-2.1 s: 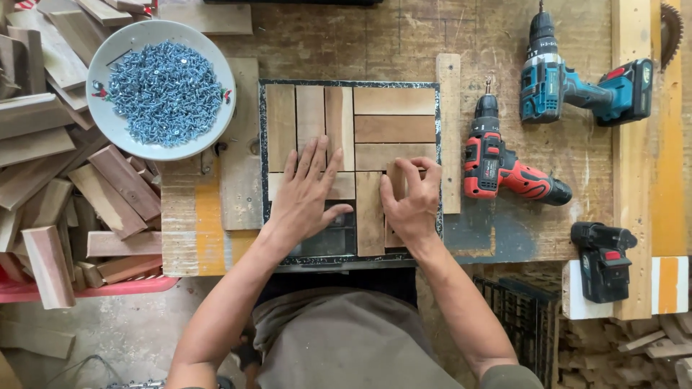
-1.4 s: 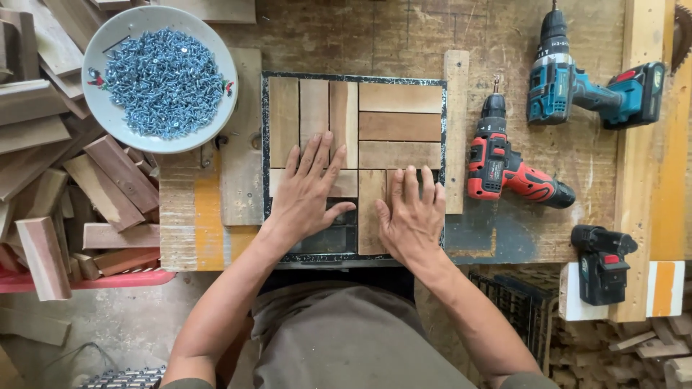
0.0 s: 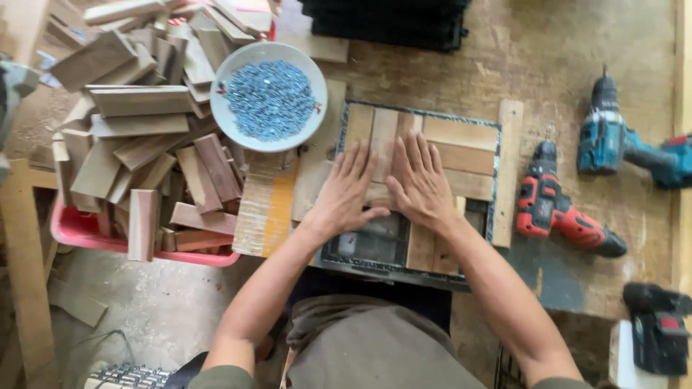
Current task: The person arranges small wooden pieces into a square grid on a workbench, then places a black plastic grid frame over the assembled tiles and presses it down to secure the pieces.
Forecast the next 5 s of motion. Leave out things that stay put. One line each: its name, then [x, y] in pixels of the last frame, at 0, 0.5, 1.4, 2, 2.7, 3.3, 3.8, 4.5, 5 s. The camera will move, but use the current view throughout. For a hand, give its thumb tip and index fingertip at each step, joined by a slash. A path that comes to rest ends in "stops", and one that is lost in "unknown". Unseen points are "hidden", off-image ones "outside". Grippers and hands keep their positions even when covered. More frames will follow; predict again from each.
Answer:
pinkish wooden slat with pale stripe: [142, 225] [142, 225] [183, 175] [196, 167] [211, 168] stops
light brown wooden slat: [203, 219] [203, 219] [203, 219] [195, 220] [164, 207] [387, 187] [430, 192] [431, 218] [476, 229]
left hand: [390, 218]/[377, 154] [217, 174]/[182, 161] [179, 175]/[176, 164] [207, 215]/[172, 220] [128, 199]/[118, 192] [391, 188]/[375, 133] [400, 156]/[412, 140] [404, 174]/[411, 168] [427, 195]/[432, 182]
right hand: [387, 183]/[399, 142] [287, 177]/[280, 151] [182, 175]/[174, 172] [204, 180]/[205, 153] [189, 187]/[177, 196] [408, 198]/[385, 176] [441, 186]/[425, 201] [444, 237]/[430, 201] [470, 253]/[483, 206]

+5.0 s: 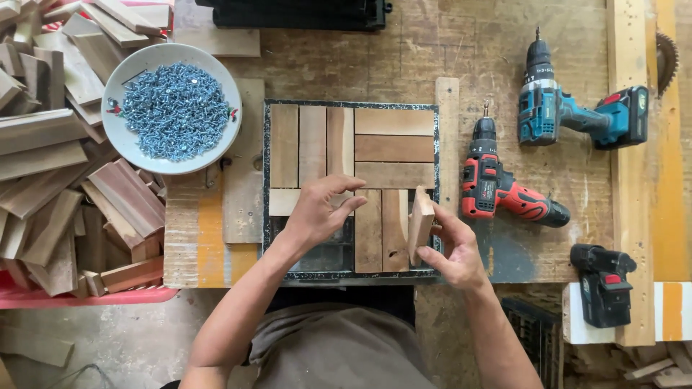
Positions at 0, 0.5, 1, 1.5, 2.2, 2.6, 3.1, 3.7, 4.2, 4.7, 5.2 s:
light brown wooden slat: [419, 226] [421, 229] [422, 230] [422, 230] [422, 230] [422, 232] [427, 223] [296, 242] [299, 234] [307, 233] [290, 237]
left hand: [364, 199]/[367, 183] [373, 239]/[381, 192] [375, 249]/[382, 185] [376, 249]/[372, 176] [339, 249]/[320, 171] [339, 248]/[320, 171] [313, 228]/[307, 179] [273, 260]/[261, 227] [284, 248]/[275, 218] [316, 265]/[290, 220] [326, 282]/[306, 212]
right hand: [415, 252]/[424, 200] [408, 238]/[428, 195] [448, 182]/[455, 138] [374, 225]/[389, 175] [402, 197]/[403, 160] [417, 198]/[434, 180] [426, 204]/[435, 186] [299, 268]/[291, 227] [315, 247]/[314, 226] [323, 261]/[327, 235] [319, 255]/[324, 201]

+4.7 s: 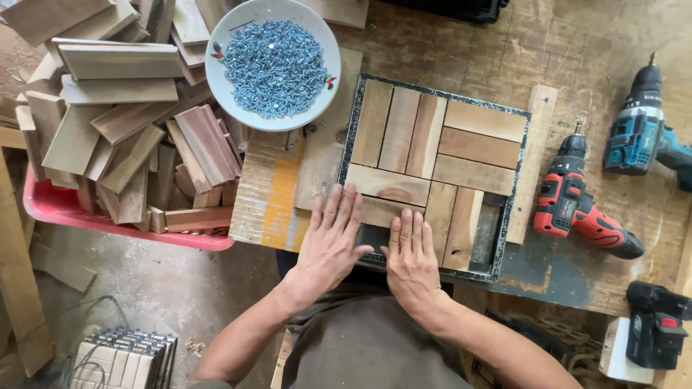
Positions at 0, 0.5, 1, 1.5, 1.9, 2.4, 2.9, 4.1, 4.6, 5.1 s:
pinkish wooden slat with pale stripe: [208, 145] [208, 145] [208, 145] [202, 137] [188, 170] [394, 186] [462, 217] [488, 232] [491, 223] [491, 223]
left hand: [375, 246]/[359, 196] [381, 264]/[377, 192] [230, 181]/[211, 167] [212, 170]/[202, 165] [197, 176]/[187, 165] [391, 198]/[391, 154] [443, 184]/[450, 228] [441, 244]/[457, 194] [430, 247]/[428, 173] [398, 227]/[387, 155]
right hand: [382, 243]/[394, 219] [379, 236]/[394, 185] [285, 176]/[275, 147] [200, 158]/[224, 132] [209, 166]/[204, 156] [399, 194]/[401, 164] [451, 235]/[471, 200] [469, 258]/[489, 211] [448, 231]/[478, 184] [442, 239]/[466, 200]

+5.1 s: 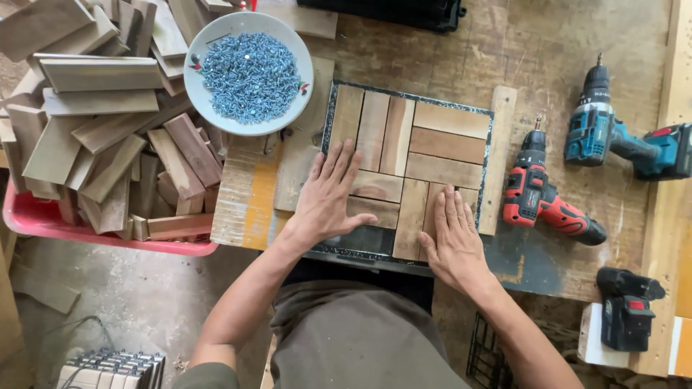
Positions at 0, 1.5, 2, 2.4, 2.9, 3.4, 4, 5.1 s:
pale tan wooden slat: [114, 168] [114, 168] [108, 164] [239, 181] [366, 211] [373, 212] [359, 239] [361, 225]
left hand: [374, 223]/[359, 154] [146, 184]/[124, 181] [114, 168]/[104, 166] [244, 200]/[232, 166] [327, 214]/[328, 194] [325, 210]/[332, 210] [368, 249]/[369, 238] [330, 238]/[331, 212]
right hand: [418, 234]/[439, 196] [190, 173]/[184, 159] [188, 166]/[177, 157] [248, 162]/[240, 128] [401, 221]/[409, 192] [407, 218]/[412, 216] [359, 205]/[364, 173] [378, 227]/[377, 208]

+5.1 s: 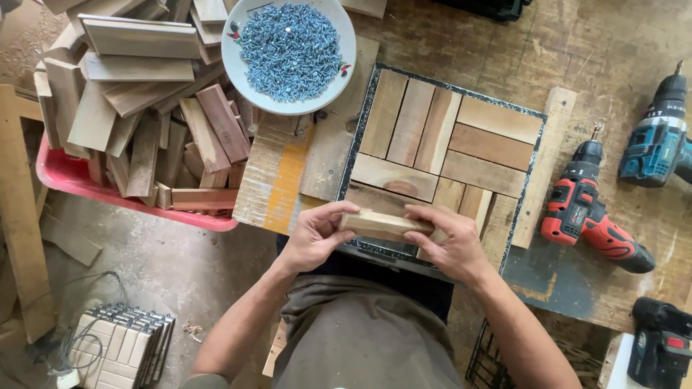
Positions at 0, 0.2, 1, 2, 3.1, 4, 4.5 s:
left hand: [353, 234]/[357, 208] [354, 223]/[360, 216] [382, 237]/[385, 222] [357, 246]/[363, 214] [413, 164]/[408, 116] [402, 151]/[395, 107] [399, 105]/[372, 90]
right hand: [405, 230]/[406, 210] [402, 234]/[398, 226] [402, 242]/[406, 229] [392, 264]/[404, 232] [451, 145]/[469, 112] [481, 202]/[522, 142] [512, 134]/[530, 132]

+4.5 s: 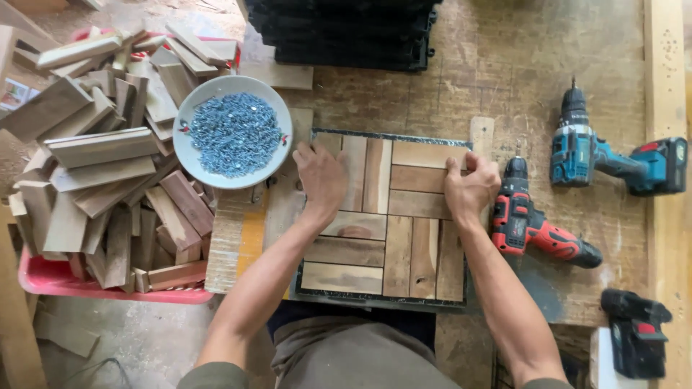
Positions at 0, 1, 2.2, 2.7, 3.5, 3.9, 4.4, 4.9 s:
left hand: [345, 155]/[318, 147] [349, 155]/[339, 138] [369, 230]/[345, 174] [374, 240]/[351, 172] [378, 215]/[353, 159] [385, 250]/[372, 190] [404, 269]/[395, 194] [403, 274]/[396, 195]
right hand: [451, 161]/[467, 156] [361, 141]/[350, 139] [362, 218]/[369, 179] [366, 211]/[373, 172] [391, 206]/[414, 167] [391, 237]/[417, 195] [425, 181]/[444, 134] [393, 191]/[426, 151]

